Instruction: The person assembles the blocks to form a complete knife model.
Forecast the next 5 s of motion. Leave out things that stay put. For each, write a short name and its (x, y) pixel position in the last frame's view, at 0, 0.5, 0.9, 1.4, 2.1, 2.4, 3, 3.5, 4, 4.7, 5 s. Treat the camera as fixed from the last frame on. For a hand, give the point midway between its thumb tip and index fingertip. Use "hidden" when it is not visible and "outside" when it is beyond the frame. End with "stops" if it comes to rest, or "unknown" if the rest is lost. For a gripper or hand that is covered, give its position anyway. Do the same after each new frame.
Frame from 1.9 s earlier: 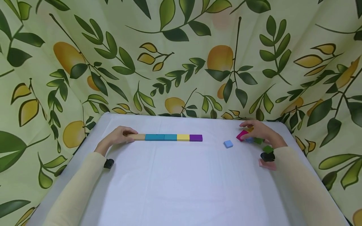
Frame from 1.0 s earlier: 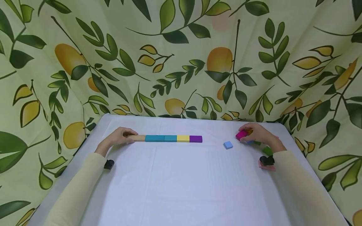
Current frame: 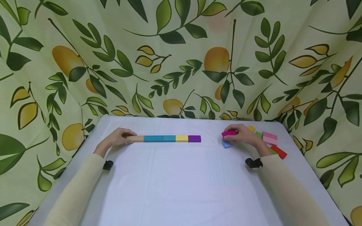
magenta block: (228, 134) (213, 132) (199, 134) (182, 138) (169, 142) stops
right hand: (227, 136) (212, 134) (197, 136) (179, 141) (167, 144) (165, 145) (166, 145) (186, 136) (220, 139) (255, 150) (262, 153)

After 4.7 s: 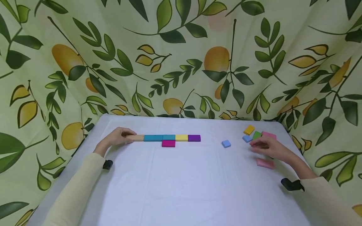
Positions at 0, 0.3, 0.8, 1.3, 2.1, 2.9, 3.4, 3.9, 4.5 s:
light pink block: (265, 163) (265, 163) (264, 162) (264, 164) (247, 147) (214, 137) (192, 136) (172, 138) (156, 139)
right hand: (255, 149) (262, 153) (264, 160) (265, 166) (249, 150) (214, 138) (192, 137) (171, 139) (155, 140)

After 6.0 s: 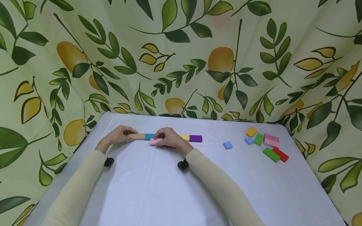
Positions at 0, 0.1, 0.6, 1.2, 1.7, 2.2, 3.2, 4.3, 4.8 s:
right hand: (155, 143) (155, 143) (155, 143) (160, 138) (190, 139) (228, 143) (274, 154) (272, 157) (271, 154)

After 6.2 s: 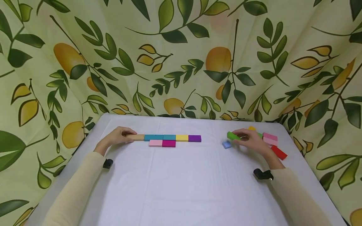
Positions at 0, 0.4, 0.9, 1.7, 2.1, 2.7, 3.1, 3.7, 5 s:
long green block: (234, 137) (211, 135) (187, 137) (169, 144) (158, 147) (154, 148) stops
right hand: (236, 138) (212, 137) (187, 139) (169, 146) (158, 149) (153, 150) (153, 150) (154, 149) (261, 152)

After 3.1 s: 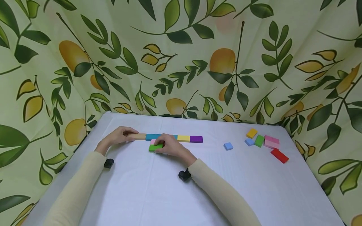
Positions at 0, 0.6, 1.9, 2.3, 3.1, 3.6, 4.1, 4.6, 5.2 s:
red block: (279, 156) (279, 156) (279, 156) (279, 156) (280, 155) (280, 154) (268, 149) (252, 146) (232, 145)
right hand: (155, 150) (156, 149) (263, 154) (288, 152) (284, 158) (285, 157) (274, 152) (257, 148) (237, 146)

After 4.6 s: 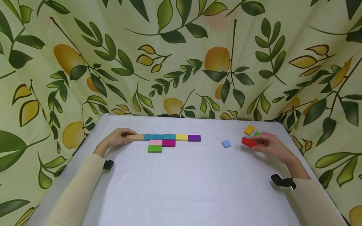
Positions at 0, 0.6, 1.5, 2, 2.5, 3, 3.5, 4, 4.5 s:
red block: (249, 143) (229, 142) (183, 146) (169, 150) stops
right hand: (254, 145) (234, 144) (185, 148) (171, 152) (171, 152) (171, 152) (170, 151) (171, 151) (200, 143)

